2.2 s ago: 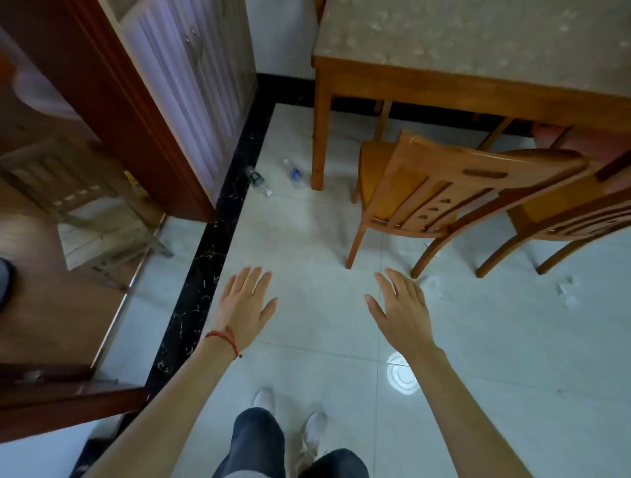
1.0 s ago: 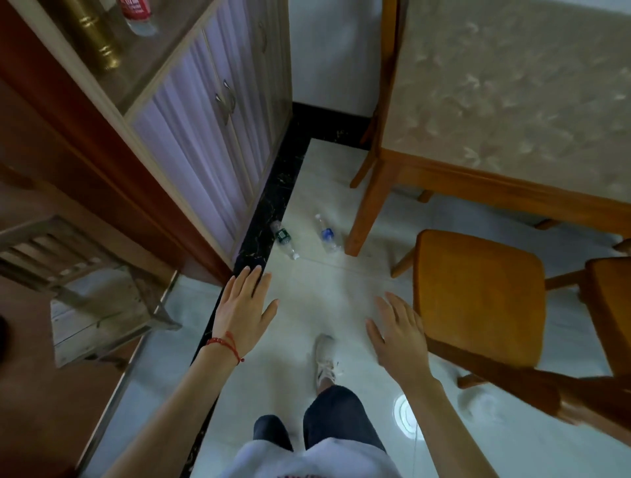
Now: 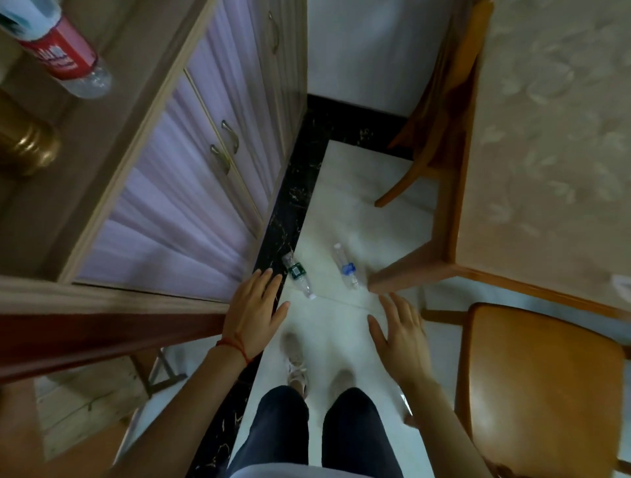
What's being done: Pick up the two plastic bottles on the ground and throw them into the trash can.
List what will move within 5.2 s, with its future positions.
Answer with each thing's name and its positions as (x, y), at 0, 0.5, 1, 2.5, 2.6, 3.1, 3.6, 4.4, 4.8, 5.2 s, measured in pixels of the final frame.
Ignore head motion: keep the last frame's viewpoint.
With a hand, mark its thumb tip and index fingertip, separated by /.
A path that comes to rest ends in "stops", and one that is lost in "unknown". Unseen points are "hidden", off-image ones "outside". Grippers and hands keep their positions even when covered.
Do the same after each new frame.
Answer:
clear plastic bottle with green label: (298, 274) (298, 274) (298, 274) (308, 271) (309, 270) (307, 269) (295, 269) (296, 275) (297, 279) (307, 292)
clear plastic bottle with blue label: (347, 267) (347, 267) (347, 267) (347, 267) (347, 267) (347, 269) (337, 269) (351, 278) (362, 280) (385, 288)
left hand: (288, 299)/(276, 280) (293, 273)/(284, 256) (298, 269)/(290, 257) (313, 270)/(309, 269) (314, 269)/(310, 268) (311, 269)/(308, 266) (300, 271)/(296, 268) (303, 275)/(294, 271) (305, 279)/(295, 272) (314, 293)/(306, 283)
right hand: (370, 317)/(381, 295) (360, 285)/(367, 272) (347, 270)/(354, 264) (345, 266)/(351, 256) (342, 264)/(352, 254) (337, 260)/(349, 255) (330, 258)/(338, 256) (345, 260)/(352, 260) (358, 258)/(363, 257) (381, 263)/(383, 262)

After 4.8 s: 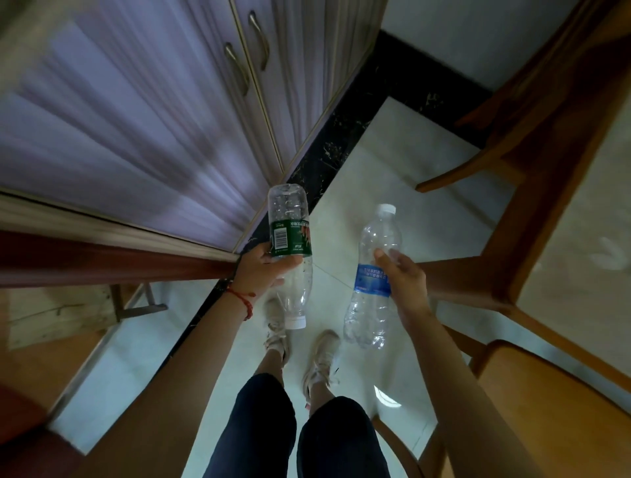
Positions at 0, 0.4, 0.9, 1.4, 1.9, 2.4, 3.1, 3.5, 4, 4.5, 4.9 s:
clear plastic bottle with green label: (291, 253) (292, 279) (220, 333) (123, 412) outside outside outside outside outside outside outside
clear plastic bottle with blue label: (373, 278) (399, 305) (352, 355) (270, 371) outside outside outside outside outside outside outside
left hand: (301, 257)/(292, 244) (301, 284)/(295, 268) (232, 337)/(225, 316) (132, 418)/(125, 392) outside outside outside outside outside outside outside
right hand: (375, 250)/(382, 249) (405, 271)/(408, 267) (349, 322)/(359, 311) (243, 341)/(269, 317) (74, 475)/(82, 476) outside outside outside outside outside outside

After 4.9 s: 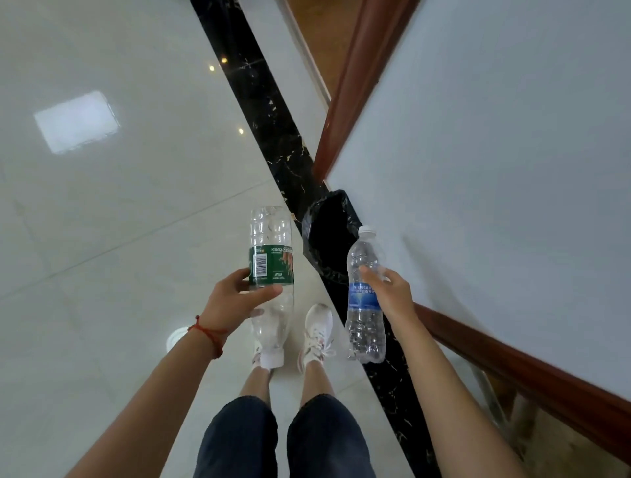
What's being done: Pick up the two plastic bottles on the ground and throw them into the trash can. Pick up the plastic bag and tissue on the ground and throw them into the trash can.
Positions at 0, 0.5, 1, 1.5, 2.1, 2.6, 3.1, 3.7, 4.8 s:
clear plastic bottle with green label: (271, 282) (276, 276) (287, 273) (318, 267) (328, 255) (337, 252) (337, 252) hidden hidden
clear plastic bottle with blue label: (365, 296) (349, 262) (339, 228) hidden hidden hidden hidden hidden hidden
left hand: (278, 289)/(270, 273) (280, 282)/(274, 266) (292, 278)/(284, 263) (326, 270)/(312, 260) (333, 248)/(321, 253) (315, 278)/(304, 253) (237, 296)/(220, 258) (62, 351)/(17, 311) outside
right hand: (359, 266)/(369, 272) (337, 239)/(348, 243) (347, 244)/(359, 239) (356, 278)/(368, 259) (365, 280)/(376, 262) (351, 282)/(364, 262) (293, 299)/(308, 263) (183, 298)/(192, 241) outside

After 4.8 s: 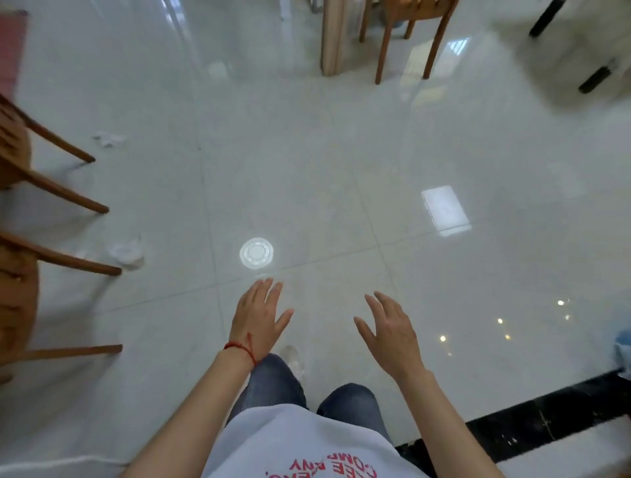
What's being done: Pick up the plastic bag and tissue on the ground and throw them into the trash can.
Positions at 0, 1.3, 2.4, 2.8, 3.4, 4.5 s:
left hand: (290, 308)/(276, 282) (206, 116)/(189, 108) (105, 46)/(83, 49) (84, 73)/(63, 87) (20, 128)/(3, 146) (70, 208)/(58, 221)
right hand: (358, 318)/(369, 297) (267, 95)/(273, 85) (133, 6)/(129, 4) (88, 27)/(79, 30) (15, 76)/(8, 79) (67, 174)/(59, 176)

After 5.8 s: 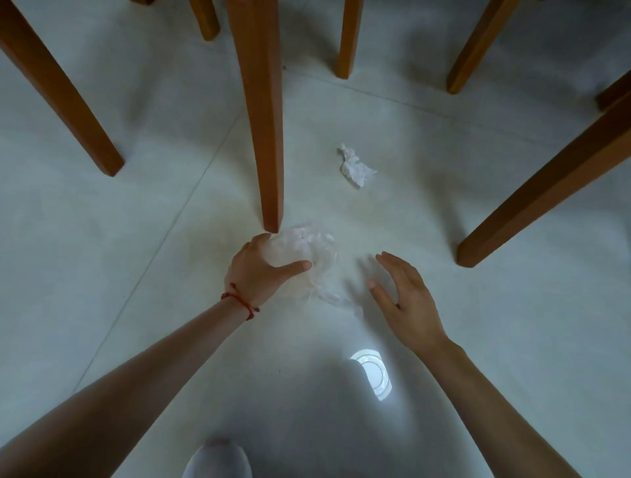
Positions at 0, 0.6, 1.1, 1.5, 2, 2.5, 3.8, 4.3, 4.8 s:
translucent plastic bag: (304, 259) (313, 259) (280, 255) (272, 257) (271, 257) (271, 275) hidden hidden hidden
crumpled white tissue: (355, 168) (355, 168) (355, 168) (338, 172) (373, 200) (380, 247) hidden hidden hidden
left hand: (311, 260)/(275, 234) (308, 252)/(296, 255) (276, 248)/(268, 245) (267, 251)/(260, 247) (268, 251)/(260, 247) (267, 271)/(261, 273) unknown
right hand: (369, 280)/(376, 253) (370, 251)/(375, 230) (356, 181)/(369, 157) (345, 179)/(339, 180) (371, 203)/(369, 200) (379, 249)/(375, 246) unknown

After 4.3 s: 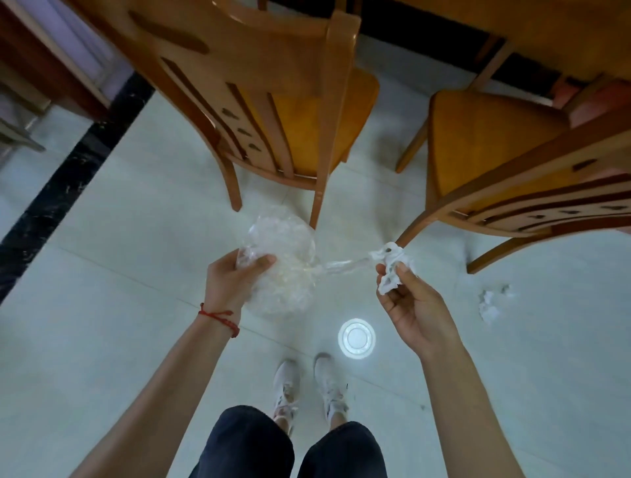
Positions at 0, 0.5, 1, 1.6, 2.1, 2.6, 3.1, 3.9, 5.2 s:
translucent plastic bag: (280, 264) (242, 263) (143, 345) outside outside outside outside outside outside
crumpled white tissue: (391, 266) (399, 215) (272, 242) outside outside outside outside outside outside
left hand: (272, 257)/(265, 262) (227, 257)/(221, 256) (123, 338)/(117, 344) outside outside outside outside outside outside
right hand: (393, 264)/(385, 261) (400, 214)/(384, 209) (281, 235)/(263, 233) outside outside outside outside outside outside

